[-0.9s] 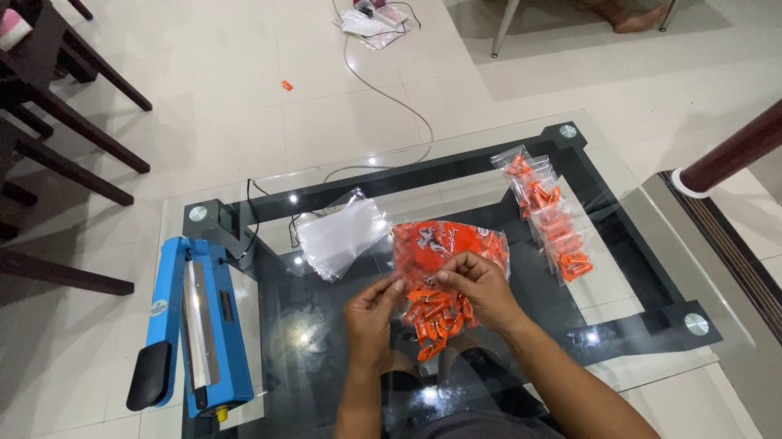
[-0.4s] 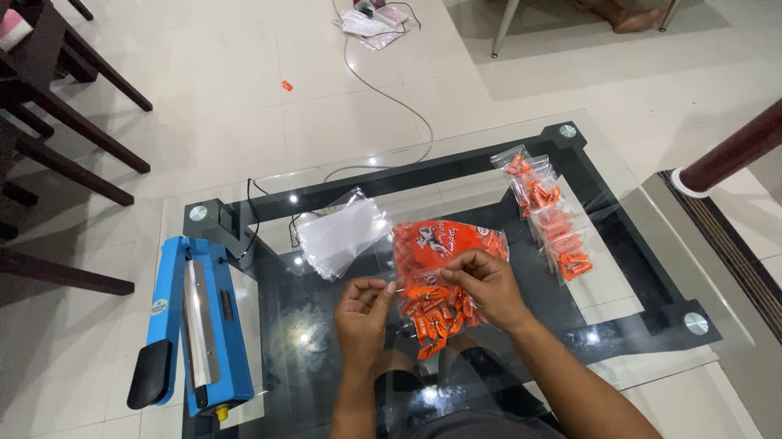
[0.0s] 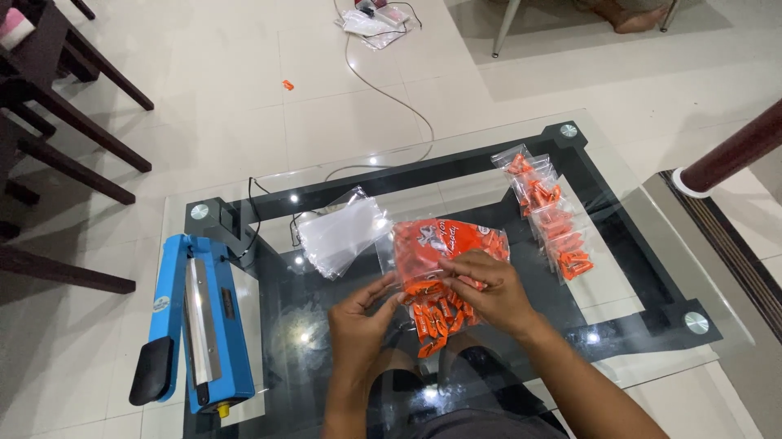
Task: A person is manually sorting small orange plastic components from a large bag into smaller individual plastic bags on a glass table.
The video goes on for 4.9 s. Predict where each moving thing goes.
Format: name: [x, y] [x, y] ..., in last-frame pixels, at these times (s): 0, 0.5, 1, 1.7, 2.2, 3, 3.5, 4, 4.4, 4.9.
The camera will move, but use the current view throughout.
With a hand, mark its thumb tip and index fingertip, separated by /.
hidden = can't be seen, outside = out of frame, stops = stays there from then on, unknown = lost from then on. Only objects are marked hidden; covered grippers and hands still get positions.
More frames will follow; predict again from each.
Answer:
small clear bag filled with orange pieces: [419, 271] [426, 285] [422, 279] [521, 241] [584, 275] [576, 279] stops
large orange printed bag of pieces: [450, 252] [450, 252] [450, 252] [450, 252] [454, 258] [450, 251] [443, 245] [445, 235] stops
left hand: [405, 296]/[394, 272] [402, 290]/[405, 286] [418, 296]/[411, 284] [468, 359]/[413, 297] [457, 324]/[423, 282] [437, 318]/[391, 281] [431, 314]/[397, 286] [350, 277]/[339, 262] [346, 271]/[338, 266] [339, 268]/[346, 271]
right hand: [446, 284]/[440, 262] [450, 279]/[448, 275] [445, 264]/[445, 259] [533, 244]/[543, 237] [598, 266]/[599, 263] [536, 288]/[561, 266] [456, 281]/[463, 254] [447, 287]/[464, 255] stops

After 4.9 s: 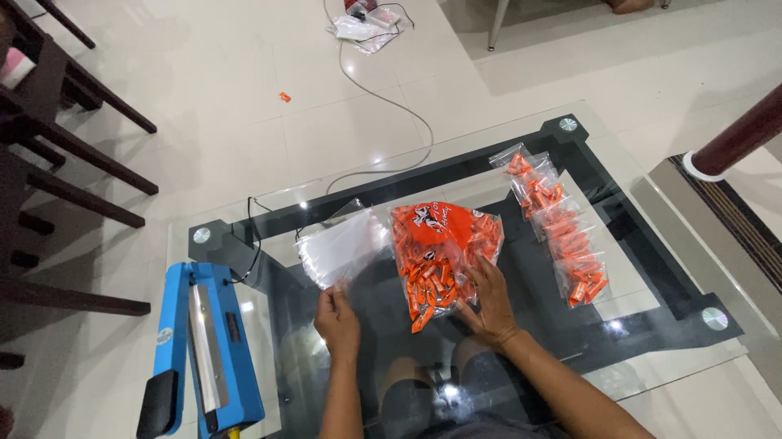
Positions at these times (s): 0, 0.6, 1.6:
small empty clear plastic bag: [338, 254] [372, 324] [424, 328]
left hand: [339, 286]/[347, 288] [334, 301]/[357, 311] [429, 322]/[419, 309]
right hand: [454, 301]/[465, 265] [445, 284]/[437, 273] [426, 312]/[433, 318]

